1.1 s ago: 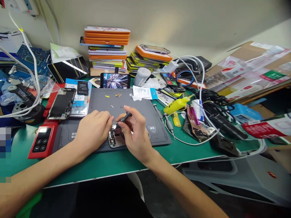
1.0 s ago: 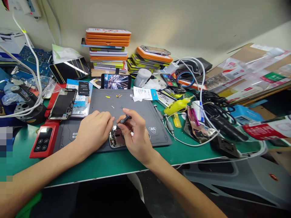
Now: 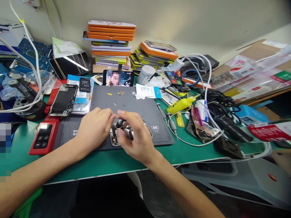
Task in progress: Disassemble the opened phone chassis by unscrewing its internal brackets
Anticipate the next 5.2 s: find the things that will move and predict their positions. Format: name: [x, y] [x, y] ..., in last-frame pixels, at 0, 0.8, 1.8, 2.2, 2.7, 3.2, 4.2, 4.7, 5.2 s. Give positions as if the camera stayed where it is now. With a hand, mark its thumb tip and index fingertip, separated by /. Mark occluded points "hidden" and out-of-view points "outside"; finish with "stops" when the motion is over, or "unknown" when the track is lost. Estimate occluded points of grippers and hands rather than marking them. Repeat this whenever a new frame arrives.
dark gray precision screwdriver: [120, 124] [122, 123] [144, 114] [151, 113] [142, 150] [133, 142] [135, 141] [133, 141] [140, 139]
left hand: [112, 115]/[108, 124] [114, 115]/[109, 122] [120, 121]/[124, 123] [119, 120]/[119, 121] [118, 124]/[115, 126] [118, 126]/[114, 128] stops
right hand: [120, 128]/[118, 112] [125, 128]/[122, 111] [139, 120]/[154, 101] [146, 118]/[162, 102] [134, 139]/[126, 126] [127, 140]/[119, 129] [130, 139]/[121, 128] [128, 139]/[119, 128] [133, 134]/[124, 128]

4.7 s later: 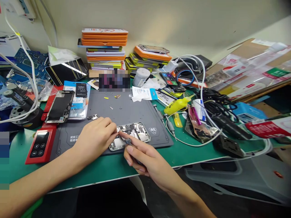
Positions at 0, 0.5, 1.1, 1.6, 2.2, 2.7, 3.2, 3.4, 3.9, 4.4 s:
dark gray precision screwdriver: [130, 145] [137, 144] [143, 145] [144, 144] [142, 146] [155, 130] [125, 135] [122, 136] [130, 132] [157, 122]
left hand: [115, 132]/[112, 134] [116, 131]/[112, 134] [116, 130]/[113, 133] [113, 123]/[112, 124] [109, 122]/[108, 124] [111, 124]/[107, 128] [110, 123]/[107, 128] [111, 123]/[107, 129] [110, 122]/[105, 127] [103, 105]/[100, 108]
right hand: [125, 144]/[117, 133] [130, 138]/[121, 133] [138, 138]/[128, 131] [139, 140]/[129, 132] [136, 144]/[127, 134] [142, 130]/[141, 115] [122, 134]/[121, 133] [124, 132]/[120, 135] [133, 126]/[125, 119] [154, 122]/[150, 110]

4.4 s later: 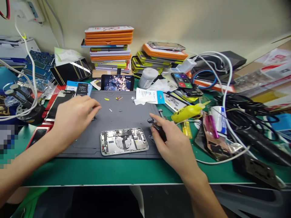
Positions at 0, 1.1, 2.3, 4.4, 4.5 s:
opened phone chassis: [124, 141] [124, 141] [119, 141] stops
dark gray precision screwdriver: [158, 129] [167, 126] stops
left hand: [98, 107]/[97, 109] [101, 109]/[103, 110] [113, 134]/[114, 130] [111, 130]/[110, 118] [109, 127]/[108, 118]
right hand: [154, 129]/[151, 115] [162, 125]/[160, 115] outside unknown

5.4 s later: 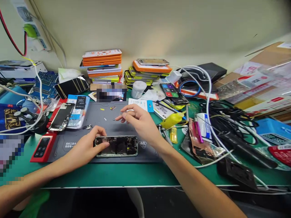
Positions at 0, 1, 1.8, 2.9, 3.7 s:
thin SIM ejector pin: [129, 111] [124, 116] [105, 137] hidden hidden
left hand: [107, 141]/[104, 137] [110, 146]/[108, 147] [110, 145]/[108, 148] [110, 147]/[111, 147] [107, 142]/[107, 146]
right hand: [122, 113]/[122, 114] [120, 117]/[120, 115] [108, 139]/[106, 139] [105, 140]/[103, 143] [125, 114]/[119, 109]

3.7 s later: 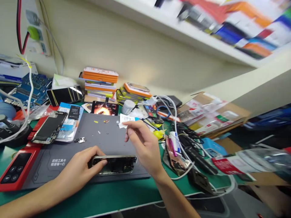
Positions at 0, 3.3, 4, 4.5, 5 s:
opened phone chassis: [114, 165] [123, 164] [113, 164] stops
left hand: [106, 158]/[103, 162] [108, 170]/[110, 149] [105, 157]/[104, 152] [106, 162]/[105, 155] [106, 160]/[106, 158]

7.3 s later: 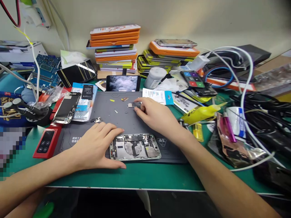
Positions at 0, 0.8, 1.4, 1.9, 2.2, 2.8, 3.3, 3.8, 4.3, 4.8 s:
opened phone chassis: [135, 147] [129, 140] [131, 144] [132, 155] [134, 150] [134, 140] [134, 141] [134, 139] stops
gray screwdriver with light cap: hidden hidden hidden hidden hidden [192, 135] [192, 135] [192, 132] [193, 130] [203, 129]
left hand: [125, 166]/[123, 132] [115, 150]/[119, 131] [125, 171]/[122, 138] [124, 183]/[126, 163] [127, 175]/[124, 162] [126, 160]/[124, 146] [124, 159]/[123, 149] [121, 152]/[123, 147] [120, 152]/[128, 147] [120, 151]/[125, 149]
right hand: [137, 108]/[135, 103] [141, 105]/[135, 100] [140, 105]/[135, 101] [141, 102]/[136, 97] [192, 121]/[188, 110] [217, 134]/[206, 130] [188, 149]/[180, 141] [183, 120]/[185, 129] [183, 127]/[186, 128] [194, 134]/[197, 131]

